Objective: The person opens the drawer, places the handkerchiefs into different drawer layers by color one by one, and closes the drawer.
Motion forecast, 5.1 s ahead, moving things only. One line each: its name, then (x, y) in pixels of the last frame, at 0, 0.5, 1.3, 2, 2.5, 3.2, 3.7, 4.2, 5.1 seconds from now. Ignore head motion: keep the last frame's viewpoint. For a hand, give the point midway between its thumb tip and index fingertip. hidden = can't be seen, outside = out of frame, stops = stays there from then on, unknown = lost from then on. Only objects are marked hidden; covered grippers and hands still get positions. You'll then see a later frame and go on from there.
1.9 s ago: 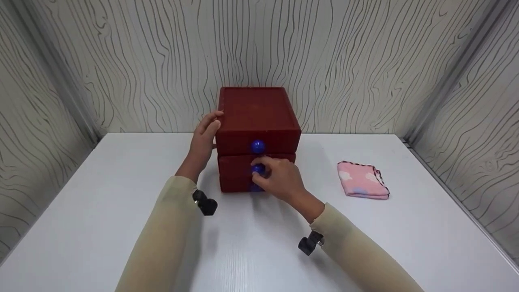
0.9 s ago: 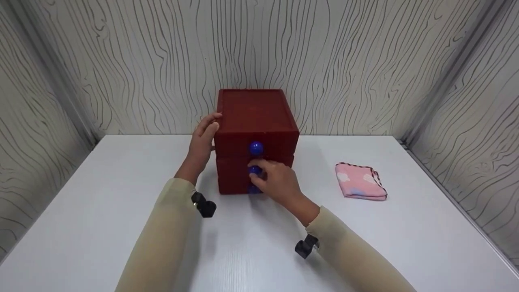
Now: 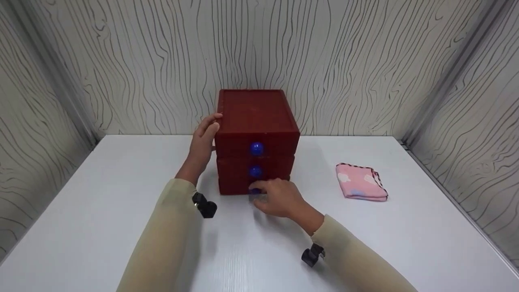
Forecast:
red drawer with blue knob: (255, 187) (255, 188) (256, 198) (258, 213) (260, 228) stops
right hand: (258, 203) (255, 199) (258, 211) (262, 227) (264, 243) (269, 248) (279, 229) (299, 208) (343, 190)

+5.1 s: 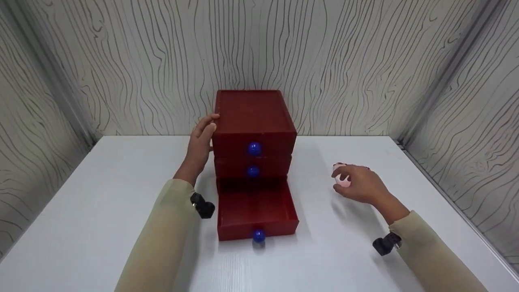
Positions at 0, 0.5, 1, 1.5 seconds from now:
right hand: (340, 189) (349, 193) (347, 198) (353, 190)

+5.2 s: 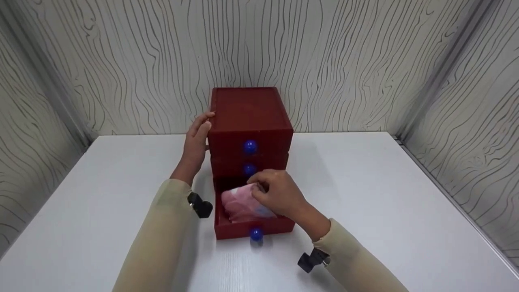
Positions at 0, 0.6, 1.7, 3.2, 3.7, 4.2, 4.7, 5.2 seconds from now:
right hand: (258, 194) (256, 196) (256, 207) (263, 227) (266, 244) (264, 246) (261, 245) (260, 240)

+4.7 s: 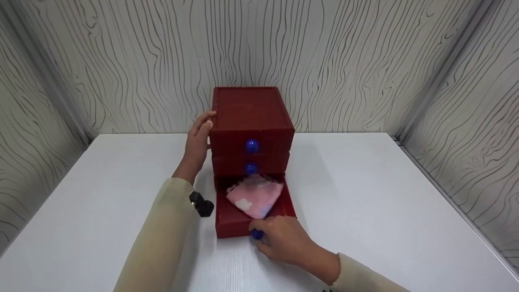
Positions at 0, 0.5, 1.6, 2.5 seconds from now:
red drawer with blue knob: (256, 228) (256, 224) (253, 202) (250, 186)
right hand: (261, 244) (260, 239) (257, 215) (253, 197)

